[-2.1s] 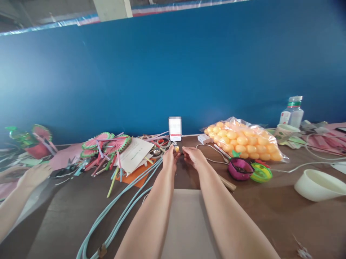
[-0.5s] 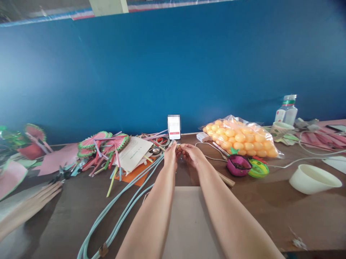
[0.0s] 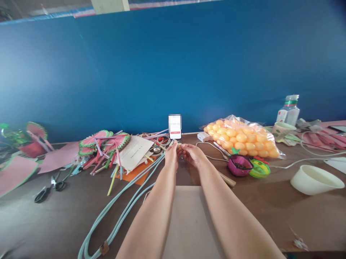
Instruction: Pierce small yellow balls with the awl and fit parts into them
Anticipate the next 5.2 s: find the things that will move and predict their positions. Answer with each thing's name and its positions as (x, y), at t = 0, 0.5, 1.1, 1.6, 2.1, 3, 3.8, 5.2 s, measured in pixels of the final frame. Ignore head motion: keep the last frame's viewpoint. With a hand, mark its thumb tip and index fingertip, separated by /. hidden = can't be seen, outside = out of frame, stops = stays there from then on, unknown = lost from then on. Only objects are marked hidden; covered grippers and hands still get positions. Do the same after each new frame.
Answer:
wooden-handled hammer: (226, 179) (226, 179) (226, 179) (226, 179) (226, 179) (226, 179) (226, 179) (209, 166)
right hand: (181, 146)/(182, 146) (180, 146)/(182, 147) (180, 146)/(183, 146) (180, 145)/(183, 146) (179, 145)/(183, 146) (178, 146)/(183, 147) (181, 143)/(183, 146) (188, 154)/(191, 150)

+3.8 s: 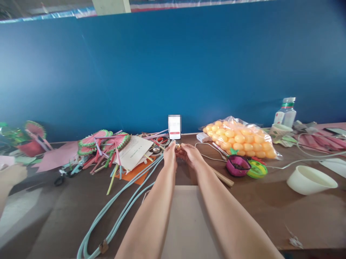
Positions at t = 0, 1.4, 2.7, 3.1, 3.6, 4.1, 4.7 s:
wooden-handled hammer: (224, 179) (208, 166) (200, 156) stops
left hand: (176, 141)/(176, 145) (171, 141)/(172, 143) (167, 143)/(168, 144) stops
right hand: (180, 143)/(182, 146) (187, 154)/(190, 151) (189, 148)/(185, 143) stops

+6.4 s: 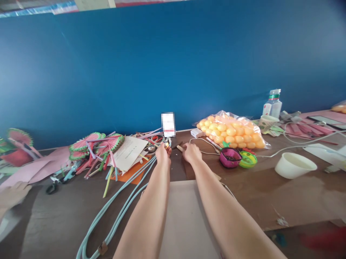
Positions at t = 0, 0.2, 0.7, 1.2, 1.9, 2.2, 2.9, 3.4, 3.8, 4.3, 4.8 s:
small yellow ball: (166, 145) (166, 146) (169, 141) (170, 140) (168, 138) (169, 138) (173, 140) stops
wooden-handled hammer: (195, 160) (218, 176) stops
left hand: (163, 142)/(164, 143) (163, 142)/(165, 143) (163, 140)/(166, 140) (165, 139)/(167, 139) (174, 138)/(169, 134) (175, 139)/(168, 134) (171, 137)/(170, 137) stops
right hand: (183, 150)/(183, 147) (179, 152)/(177, 151) (178, 152)/(176, 153) (177, 144)/(177, 144) (179, 141)/(179, 142) (180, 140)/(180, 141) (179, 140)/(179, 140) stops

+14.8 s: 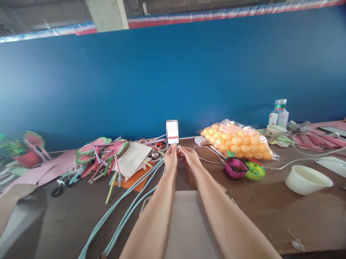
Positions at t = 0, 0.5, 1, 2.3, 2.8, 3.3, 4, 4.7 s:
small yellow ball: (177, 149) (177, 149) (178, 148) (178, 146) (178, 148) (179, 149) (175, 148) (170, 149)
wooden-handled hammer: (224, 189) (224, 189) (224, 189) (224, 189) (224, 189) (224, 189) (189, 151) (201, 161)
left hand: (174, 145)/(176, 144) (176, 146)/(177, 144) (174, 145)/(176, 143) (175, 144)/(176, 144) (175, 145)/(177, 146) (177, 144)/(178, 147) (168, 144)/(176, 147) (166, 148)/(167, 148)
right hand: (178, 146)/(179, 150) (177, 147)/(179, 150) (179, 145)/(182, 150) (181, 148)/(181, 149) (180, 148)/(180, 149) (180, 147)/(178, 149) (184, 152)/(185, 150) (192, 155)/(191, 149)

